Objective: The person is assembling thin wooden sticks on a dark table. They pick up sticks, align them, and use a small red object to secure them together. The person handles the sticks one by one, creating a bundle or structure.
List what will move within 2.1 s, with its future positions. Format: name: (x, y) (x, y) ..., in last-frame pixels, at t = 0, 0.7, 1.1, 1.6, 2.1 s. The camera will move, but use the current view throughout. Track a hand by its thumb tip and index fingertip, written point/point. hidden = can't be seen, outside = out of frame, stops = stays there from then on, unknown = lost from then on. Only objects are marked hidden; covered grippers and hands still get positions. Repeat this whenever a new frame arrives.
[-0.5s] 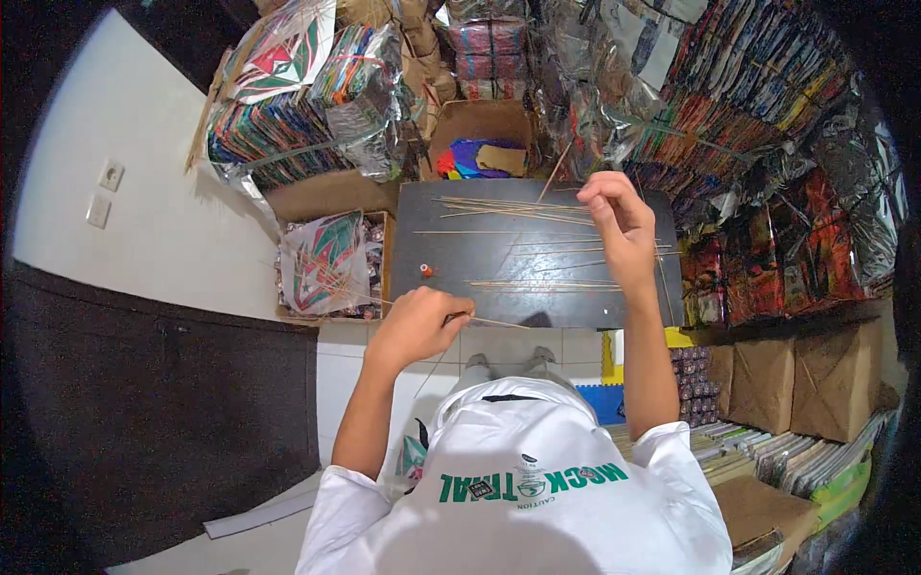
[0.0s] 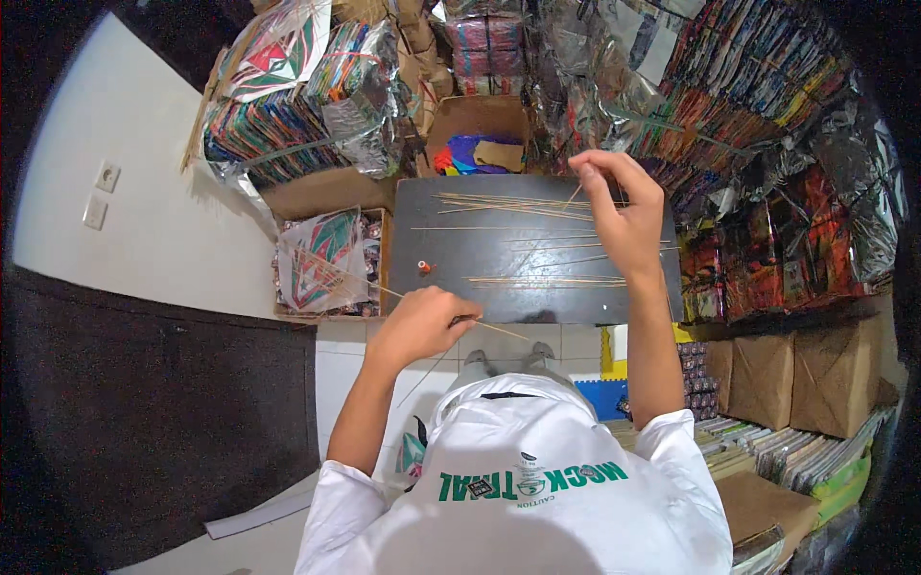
left hand: (470, 325)/(476, 313) (468, 325)/(490, 257) (453, 313)/(460, 230) (455, 321)/(468, 240) (471, 332)/(488, 259)
right hand: (586, 170)/(582, 162) (599, 167)/(595, 162) (548, 255)/(542, 245) (549, 246)/(553, 218) (506, 256)/(514, 227)

